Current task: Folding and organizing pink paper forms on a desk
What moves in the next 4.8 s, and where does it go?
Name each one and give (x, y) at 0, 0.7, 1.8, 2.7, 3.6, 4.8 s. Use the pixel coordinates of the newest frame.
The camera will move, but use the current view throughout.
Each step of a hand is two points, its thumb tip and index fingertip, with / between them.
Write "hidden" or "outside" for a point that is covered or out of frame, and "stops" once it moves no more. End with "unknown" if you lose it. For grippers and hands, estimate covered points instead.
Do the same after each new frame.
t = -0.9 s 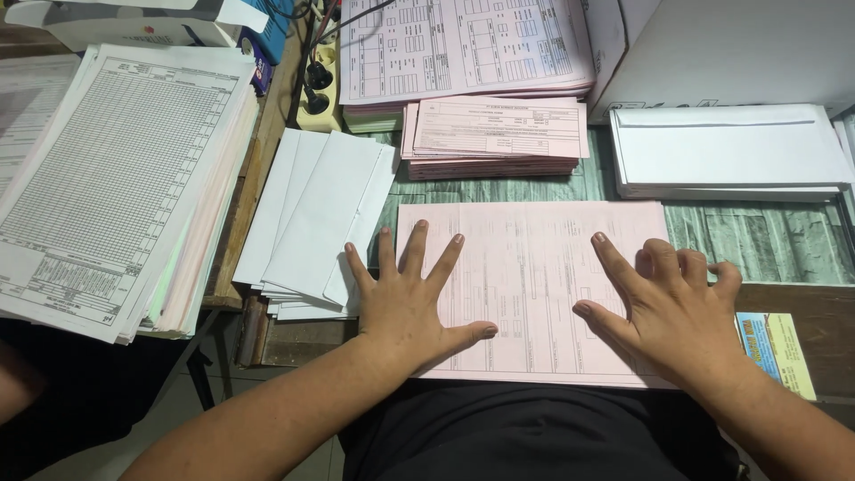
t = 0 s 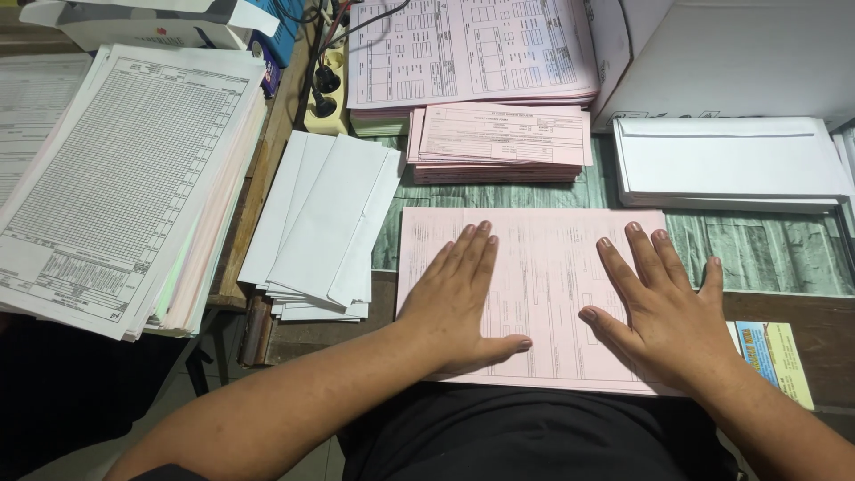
pink paper form: (504, 134) (504, 134) (504, 134) (505, 133) (577, 245) (565, 204)
left hand: (530, 344)/(495, 236) (515, 348)/(478, 242) (532, 329)/(493, 226) (476, 166)/(490, 151) (544, 230)/(560, 236) (545, 218)/(561, 194)
right hand: (585, 311)/(603, 242) (488, 321)/(497, 236) (574, 305)/(593, 224) (580, 253)/(573, 236) (644, 175)/(581, 208) (603, 215)/(595, 206)

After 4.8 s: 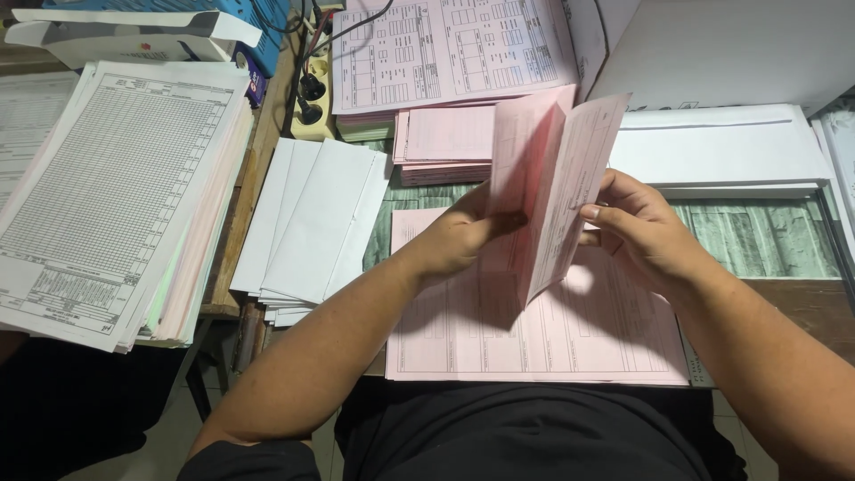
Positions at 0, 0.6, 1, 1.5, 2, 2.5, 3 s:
pink paper form: (548, 200) (575, 152) (575, 141) (528, 270) (529, 294) stops
left hand: (528, 214)/(544, 191) (472, 180)/(501, 201) (476, 162)/(443, 108) (429, 273)/(380, 187) (416, 291)/(407, 273) (422, 304)/(411, 273) (420, 304)/(405, 250)
right hand: (586, 209)/(579, 201) (689, 161)/(699, 151) (720, 143)/(761, 120) (655, 278)/(640, 266) (648, 303)/(638, 286) (641, 300)/(633, 286) (639, 299)/(628, 282)

